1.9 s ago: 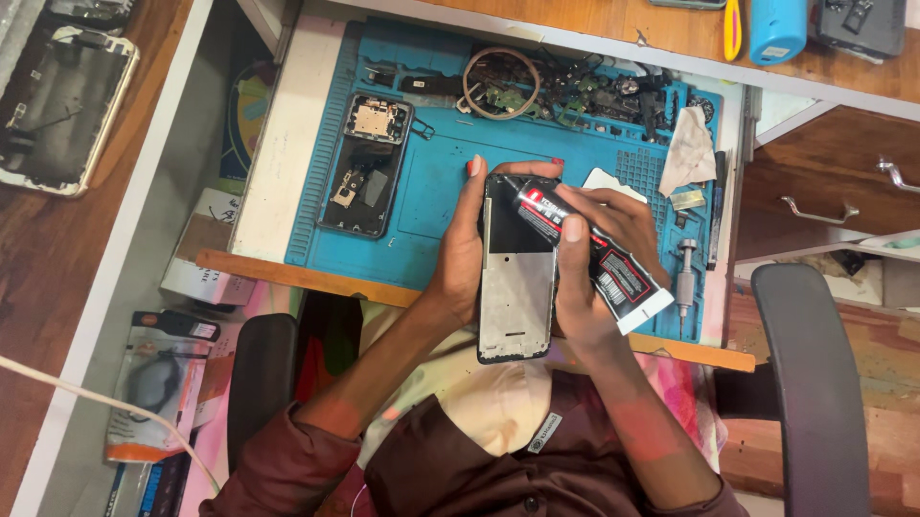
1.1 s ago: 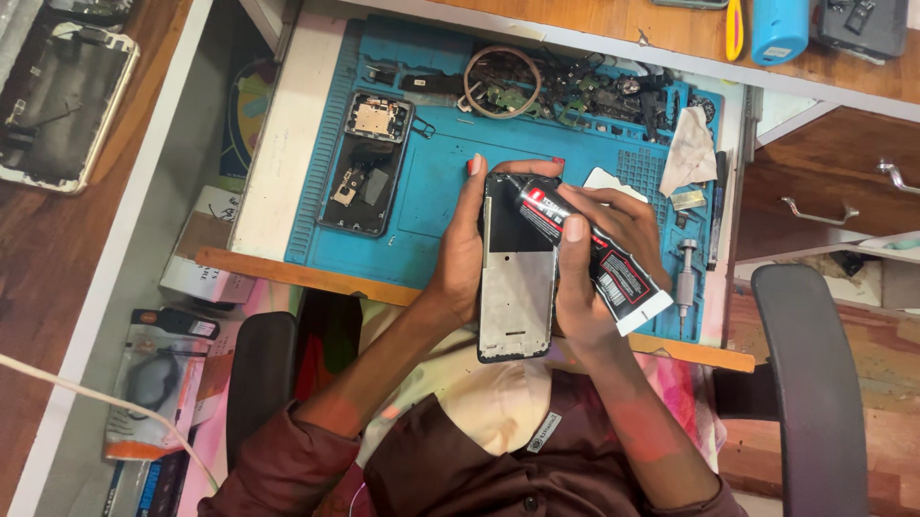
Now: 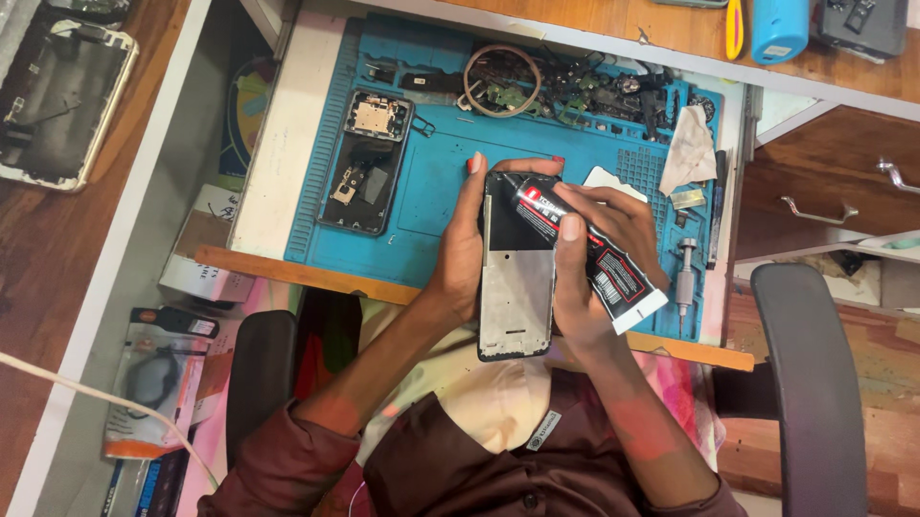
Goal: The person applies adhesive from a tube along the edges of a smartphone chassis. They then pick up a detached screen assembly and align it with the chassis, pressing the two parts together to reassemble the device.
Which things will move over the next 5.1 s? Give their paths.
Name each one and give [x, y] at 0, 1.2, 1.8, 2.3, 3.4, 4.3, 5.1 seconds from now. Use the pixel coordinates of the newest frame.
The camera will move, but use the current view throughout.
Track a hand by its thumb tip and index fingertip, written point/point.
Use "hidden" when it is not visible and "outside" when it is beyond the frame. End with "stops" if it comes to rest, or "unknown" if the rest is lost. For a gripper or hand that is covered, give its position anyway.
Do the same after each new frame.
smartphone chassis: [516, 266] [519, 266] [509, 288] [511, 284] [416, 267] [424, 285] [428, 285]
black and red adhesive tube: [589, 254] [599, 254] [673, 204] [592, 205] [480, 154] [509, 193] [512, 196]
left hand: [473, 159]/[551, 165] [475, 158]/[554, 167] [447, 160]/[573, 181] [448, 171]/[567, 164] [401, 200]/[498, 175] [434, 256]/[529, 223] [439, 254]/[533, 227]
right hand: [569, 215]/[566, 190] [577, 211]/[571, 189] [730, 199]/[651, 173] [638, 210]/[626, 156] [539, 198]/[533, 171] [566, 141]/[559, 123] [559, 156]/[548, 132]

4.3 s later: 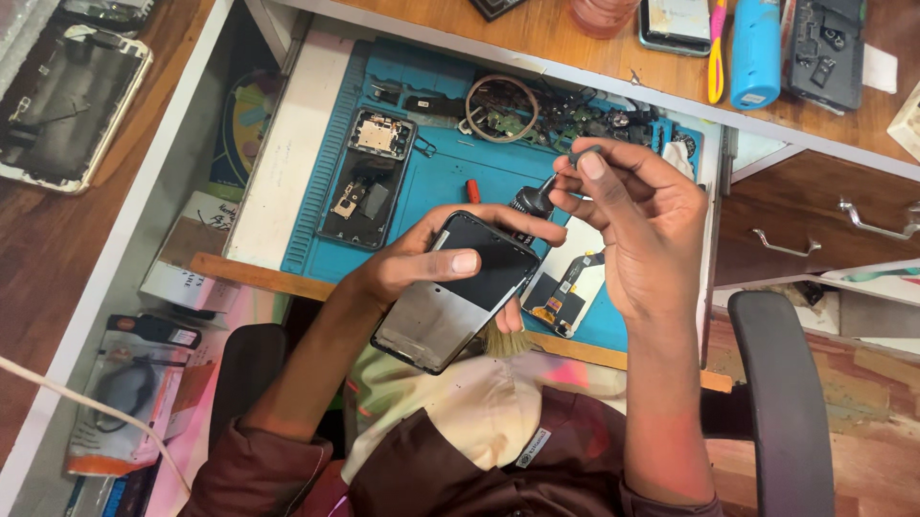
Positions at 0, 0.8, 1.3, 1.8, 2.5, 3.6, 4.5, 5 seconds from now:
smartphone chassis: [454, 293] [457, 294] [457, 295] [438, 281] [424, 250] [429, 237] [428, 238] [469, 271]
black and red adhesive tube: [529, 208] [531, 211] [533, 221] [514, 189] [482, 191] [476, 221] [476, 221] hidden
screen assembly with flex cable: [571, 276] [571, 276] [571, 276] [571, 276] [571, 276] [585, 267] [673, 238] [625, 231]
small black tube cap: [582, 158] [577, 165] [561, 189] [534, 155] [490, 160] [501, 184] stops
left hand: [474, 265]/[552, 237] [477, 263]/[554, 241] [478, 268]/[554, 248] [455, 239]/[539, 213] [436, 179]/[487, 137] [409, 132]/[446, 126] [373, 130]/[412, 129] [364, 172]/[443, 169]
right hand: [592, 162]/[582, 145] [584, 176]/[572, 153] [555, 208]/[554, 194] [533, 208]/[537, 132] [487, 223]/[499, 156] [584, 287]/[626, 214] [696, 235]/[690, 212] [674, 254]/[639, 211]

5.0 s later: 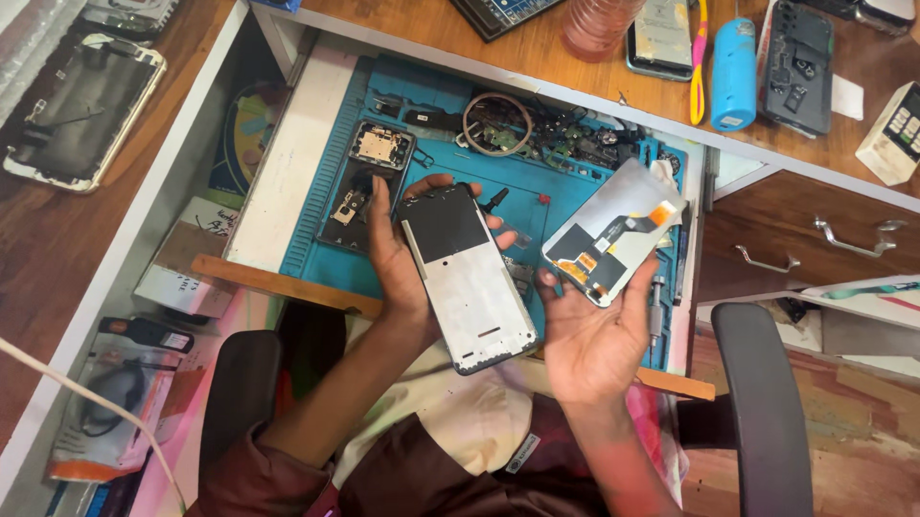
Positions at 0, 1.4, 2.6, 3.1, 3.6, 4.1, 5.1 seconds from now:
smartphone chassis: [467, 277] [474, 254] [434, 221] [443, 223] [431, 216] [442, 221] [453, 225]
screen assembly with flex cable: [614, 233] [719, 228] [591, 270] [582, 253] [565, 259] [563, 252] [551, 258]
left hand: [370, 182]/[444, 181] [395, 199]/[484, 182] [349, 203]/[437, 162] [362, 213]/[413, 145] [363, 221]/[378, 142] [398, 240]/[401, 145] [418, 227]/[416, 140]
right hand: [659, 263]/[625, 223] [752, 288]/[724, 213] [559, 336]/[613, 285] [551, 333]/[599, 274] [547, 329]/[585, 265] [546, 320]/[582, 257] [538, 330]/[595, 255]

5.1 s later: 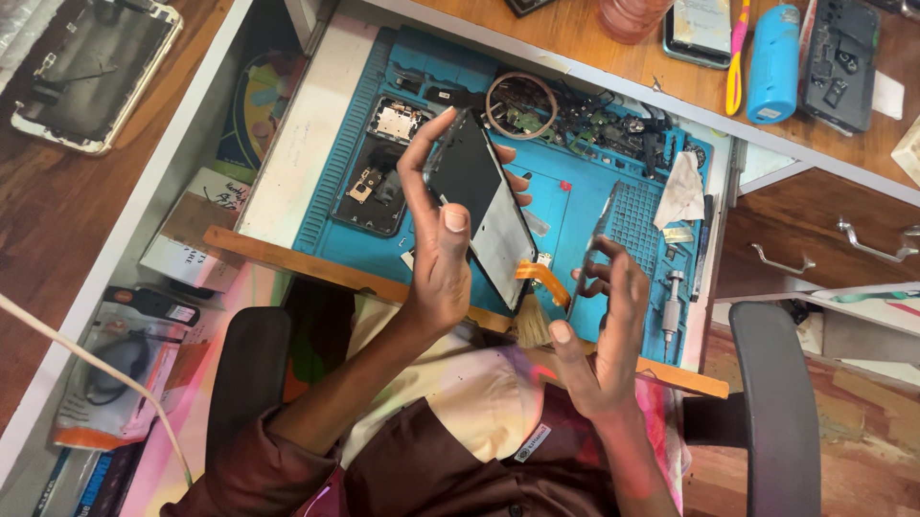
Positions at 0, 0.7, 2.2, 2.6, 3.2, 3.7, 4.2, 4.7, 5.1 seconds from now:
smartphone chassis: [482, 211] [494, 211] [526, 242] [529, 247] [525, 246] [528, 247] [532, 248] [537, 256] [540, 262]
screen assembly with flex cable: [595, 254] [589, 257] [630, 262] [633, 258] [618, 257] [623, 259] [607, 264] [589, 255] [576, 259]
left hand: [449, 212]/[445, 117] [487, 231]/[460, 131] [543, 280]/[526, 146] [556, 279]/[527, 149] [559, 284]/[522, 144] [560, 287]/[522, 152] [565, 303]/[528, 159] [567, 321]/[547, 172] [564, 331]/[557, 176]
right hand: [556, 325]/[623, 252] [558, 330]/[636, 250] [585, 330]/[640, 247] [587, 321]/[632, 243] [556, 329]/[625, 243] [557, 331]/[628, 248] [541, 345]/[616, 249] [529, 341]/[597, 237] [527, 343]/[592, 238]

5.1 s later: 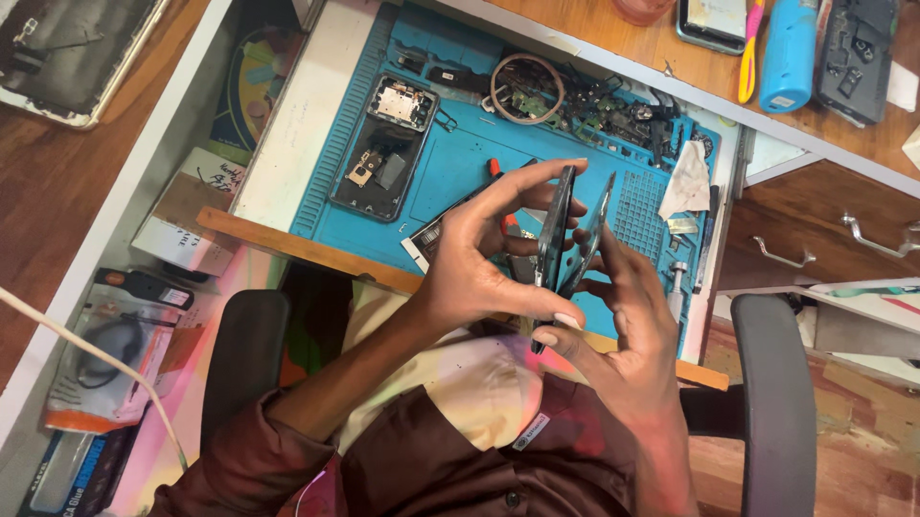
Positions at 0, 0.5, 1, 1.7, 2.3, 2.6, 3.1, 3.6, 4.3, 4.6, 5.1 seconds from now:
smartphone chassis: [552, 251] [549, 260] [547, 259] [550, 251] [542, 250] [542, 250] [500, 224] [569, 187] [535, 191] [536, 193] [497, 205]
screen assembly with flex cable: [586, 248] [582, 250] [559, 257] [559, 251] [550, 250] [548, 250] [507, 221] [571, 196] [538, 197] [539, 198] [501, 210]
left hand: [575, 324]/[572, 161] [567, 328]/[560, 177] [573, 325]/[567, 179] [586, 333]/[569, 185] [575, 342]/[561, 196] [575, 340]/[559, 196] [463, 153]/[478, 153] [504, 167]/[491, 151] [513, 179]/[523, 158] [521, 180]/[535, 150] [437, 157]/[531, 130]
right hand: [533, 335]/[604, 227] [535, 344]/[601, 224] [532, 350]/[587, 232] [535, 344]/[596, 228] [530, 347]/[574, 240] [532, 344]/[571, 244] [571, 328]/[597, 260] [620, 265]/[625, 237] [581, 286]/[578, 258] [578, 287]/[574, 262] [580, 290]/[536, 283]

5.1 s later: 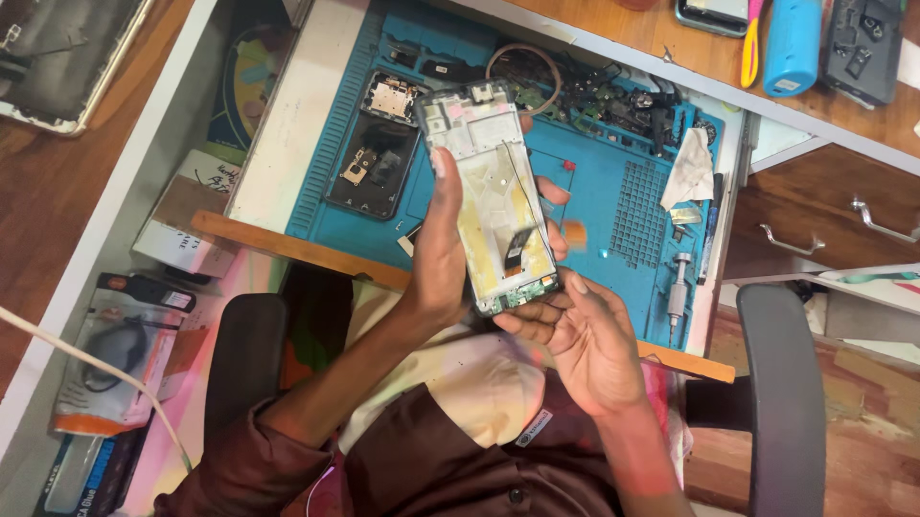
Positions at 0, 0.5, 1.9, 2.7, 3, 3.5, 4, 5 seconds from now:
smartphone chassis: [492, 198] [493, 202] [497, 203] [439, 156] [493, 180] [558, 209] [563, 245] [537, 271]
screen assembly with flex cable: [496, 204] [498, 208] [501, 207] [444, 162] [496, 185] [562, 206] [563, 245] [537, 271]
left hand: [428, 152]/[524, 121] [422, 158]/[526, 136] [429, 154]/[534, 143] [388, 117]/[469, 113] [466, 145]/[520, 129] [550, 215]/[527, 117] [545, 213]/[538, 176] [542, 222]/[553, 225]
right hand: [579, 283]/[535, 277] [552, 287]/[522, 271] [552, 293]/[528, 281] [539, 260]/[548, 222] [558, 249]/[576, 223] [562, 272]/[570, 234] [586, 256]/[587, 249] [560, 264]/[559, 273]

